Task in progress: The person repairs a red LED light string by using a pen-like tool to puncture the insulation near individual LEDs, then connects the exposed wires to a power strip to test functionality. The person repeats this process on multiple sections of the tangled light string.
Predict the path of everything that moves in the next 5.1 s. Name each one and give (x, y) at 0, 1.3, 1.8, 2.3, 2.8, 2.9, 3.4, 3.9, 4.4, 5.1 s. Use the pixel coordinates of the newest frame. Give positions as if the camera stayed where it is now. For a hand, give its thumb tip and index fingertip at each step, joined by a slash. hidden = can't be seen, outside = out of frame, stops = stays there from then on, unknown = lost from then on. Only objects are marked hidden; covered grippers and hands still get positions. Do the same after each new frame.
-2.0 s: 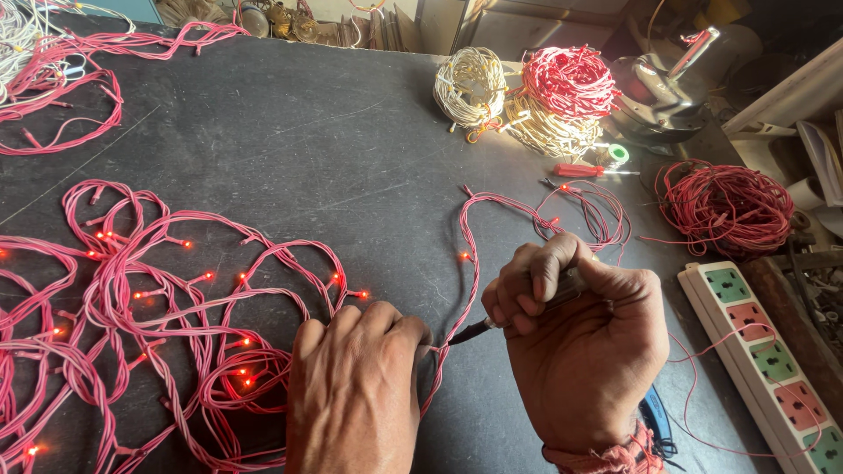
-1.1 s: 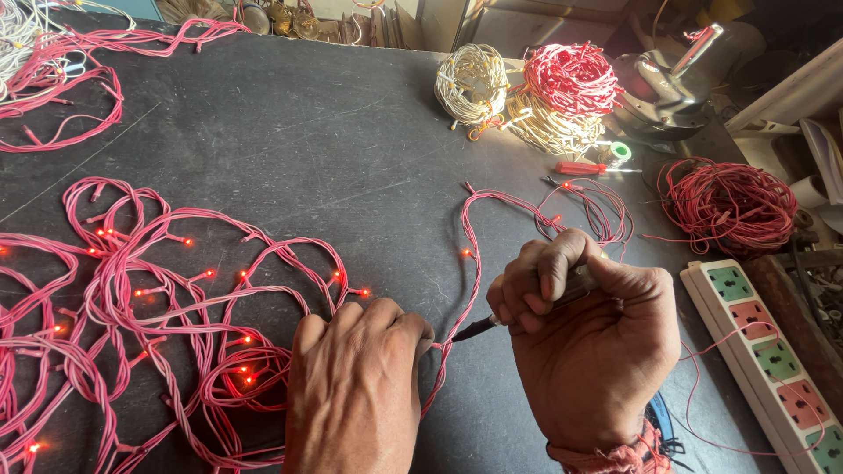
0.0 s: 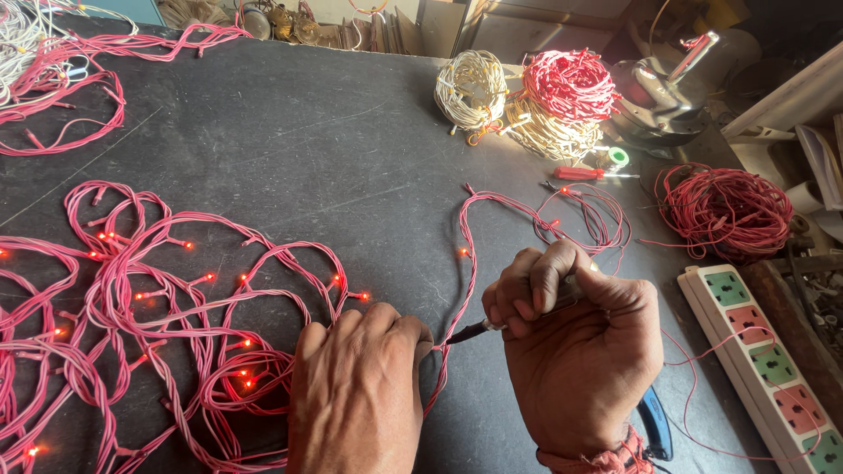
pen-like tool with black tip: (514, 313) (616, 276) (623, 277) (554, 302) (553, 303) (561, 302) (543, 307) (504, 330) (511, 326) (544, 298)
tangled red LED light string: (165, 324) (164, 301) (149, 308) (149, 308) (149, 308) (149, 308) (151, 313) (148, 313) (151, 312) (156, 309)
left hand: (416, 346)/(415, 341) (425, 362)/(416, 341) (419, 353)/(423, 324) (407, 355)/(399, 348) (436, 397)/(413, 311) (441, 391)/(406, 292) (433, 387)/(413, 367) (424, 377)/(410, 368) (424, 382)/(408, 365) (418, 433)/(402, 443)
right hand: (604, 265)/(554, 305) (755, 244)/(671, 266) (748, 239)/(675, 257) (657, 249)/(601, 282) (661, 250)/(594, 285) (662, 244)/(601, 281) (484, 305)/(508, 333) (448, 340)/(471, 349) (459, 337)/(467, 341) (493, 281)/(506, 276)

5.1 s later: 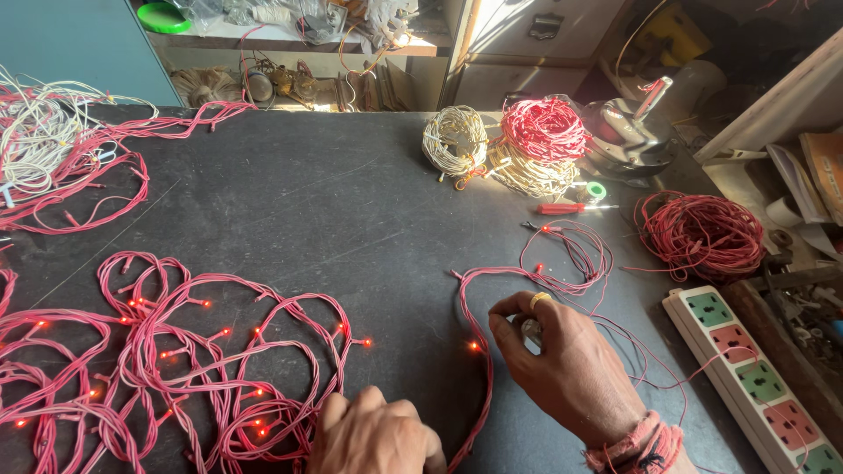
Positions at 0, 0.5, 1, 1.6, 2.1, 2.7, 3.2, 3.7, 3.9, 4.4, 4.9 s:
pen-like tool with black tip: (531, 332) (521, 350) (568, 320) (548, 331) (515, 345) (683, 346) (668, 428) (563, 303) (576, 301) (541, 296) (510, 334)
tangled red LED light string: (178, 365) (178, 362) (178, 360) (178, 360) (178, 358) (202, 351) (210, 352) (198, 352) (178, 360) (176, 360) (169, 369)
left hand: (427, 470)/outside (438, 451)/(411, 446) (416, 412)/(408, 397) (418, 389)/(415, 361) (456, 338)/(458, 312) (461, 328)/(455, 320) (462, 328)/(453, 317) (464, 329)/(456, 316) (459, 330)/(455, 316) (455, 336)/(451, 332) (419, 394)/(420, 377)
right hand: (483, 319)/(496, 313) (471, 365)/(485, 357) (508, 318)/(521, 333) (506, 323)/(504, 294) (477, 351)/(467, 313) (607, 361)/(639, 372) (588, 435)/(653, 427) (615, 267)/(575, 298) (649, 262)/(606, 290) (620, 260)/(579, 288) (572, 282)/(540, 323)

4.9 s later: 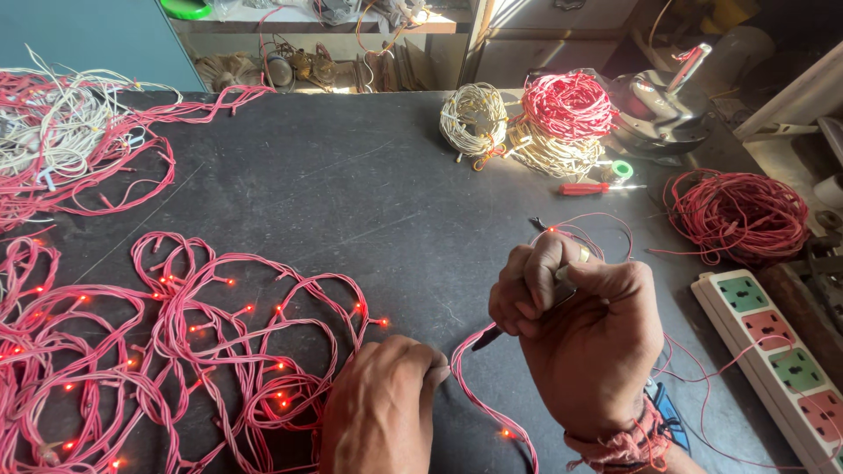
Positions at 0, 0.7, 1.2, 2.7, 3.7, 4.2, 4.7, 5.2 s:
pen-like tool with black tip: (524, 313) (495, 333) stops
left hand: (434, 373)/(435, 356) (432, 388)/(432, 371) (435, 381)/(429, 369) (438, 375)/(434, 368) (437, 378)/(433, 373) (430, 378)/(432, 366) stops
right hand: (590, 261)/(556, 303) (557, 287)/(523, 331) (563, 277)/(536, 321) (551, 282)/(524, 326) (554, 277)/(523, 313) (550, 273)/(521, 303) (562, 272)/(528, 305) (562, 275)/(526, 308)

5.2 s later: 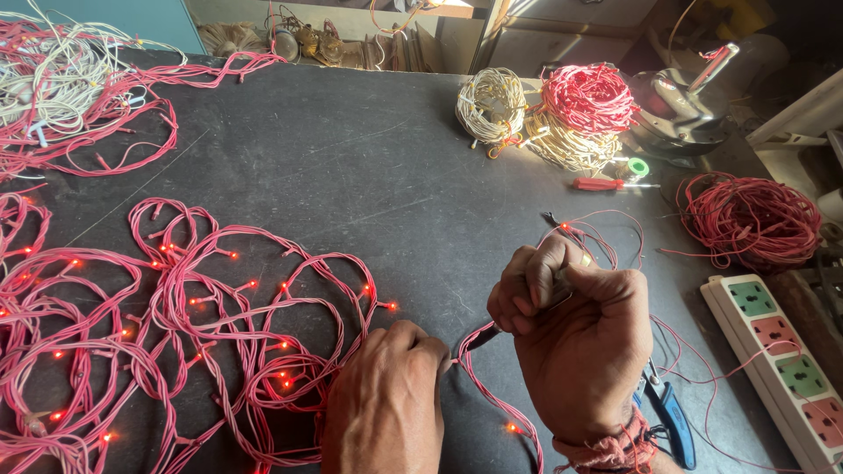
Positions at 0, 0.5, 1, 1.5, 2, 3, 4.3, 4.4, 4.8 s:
tangled red LED light string: (202, 319) (202, 319) (202, 320) (203, 318) (202, 319) (202, 318) (202, 319) (202, 319) (234, 315)
right hand: (590, 265)/(549, 298) (582, 265)/(545, 295) (575, 260)/(535, 289) (574, 263)/(538, 298) (588, 265)/(548, 300) (582, 266)/(544, 301) (571, 264)/(534, 304) (570, 264)/(532, 306) (555, 266)/(523, 304)

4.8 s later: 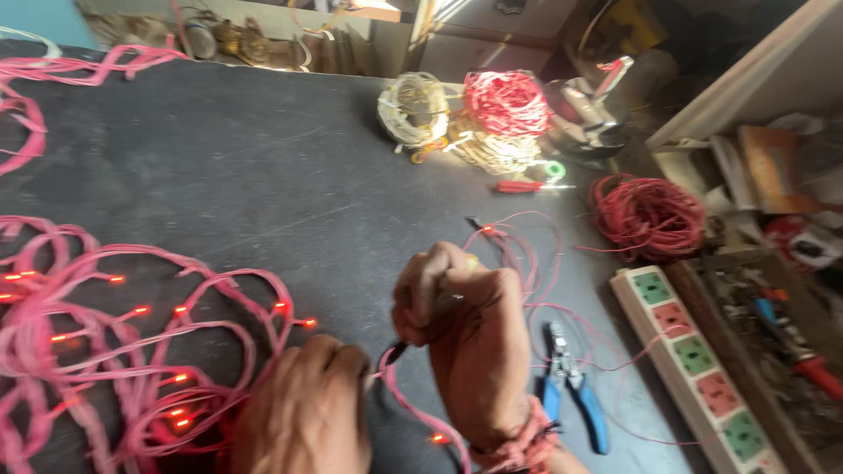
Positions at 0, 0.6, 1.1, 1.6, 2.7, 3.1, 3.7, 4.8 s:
pen-like tool with black tip: (421, 329) (419, 323) (416, 320) (417, 315) (426, 309) stops
tangled red LED light string: (119, 349) (57, 367) (59, 372) (66, 365) stops
left hand: (356, 386)/(359, 364) (349, 405)/(351, 367) (340, 370)/(348, 353) (343, 360)/(348, 352) (348, 364)/(353, 339) (349, 365)/(354, 341) (348, 364)/(355, 338) (346, 363)/(352, 345)
right hand: (465, 273)/(436, 313) (468, 262)/(437, 305) (475, 262)/(441, 302) (469, 256)/(437, 295) (490, 249)/(452, 293) stops

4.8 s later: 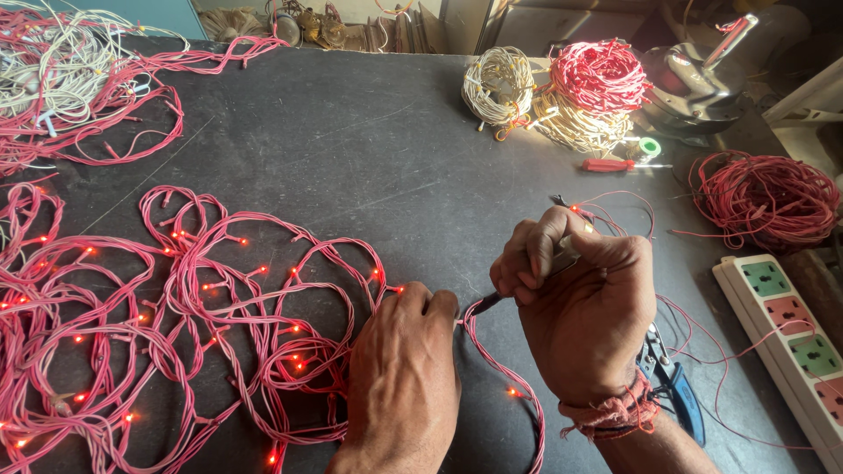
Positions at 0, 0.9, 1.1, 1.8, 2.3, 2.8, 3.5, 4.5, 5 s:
pen-like tool with black tip: (524, 280) (528, 277) (572, 264) (462, 355) hidden hidden hidden (462, 384) (440, 395)
tangled red LED light string: (213, 305) (217, 310) (185, 340) (185, 340) (155, 344) (341, 275) (382, 278) (284, 279) (314, 301)
left hand: (435, 329)/(439, 313) (439, 331)/(443, 313) (445, 328)/(445, 321) outside outside outside (159, 373)/(131, 375) (264, 371)/(264, 356) (259, 359)/(257, 338)
right hand: (596, 226)/(551, 266) (609, 229)/(562, 266) (626, 233)/(597, 274) (409, 345)/(427, 342) (255, 403)/(251, 360) (441, 288)/(439, 259) (419, 397)/(408, 362) (403, 363)/(401, 308) (402, 407)/(401, 397)

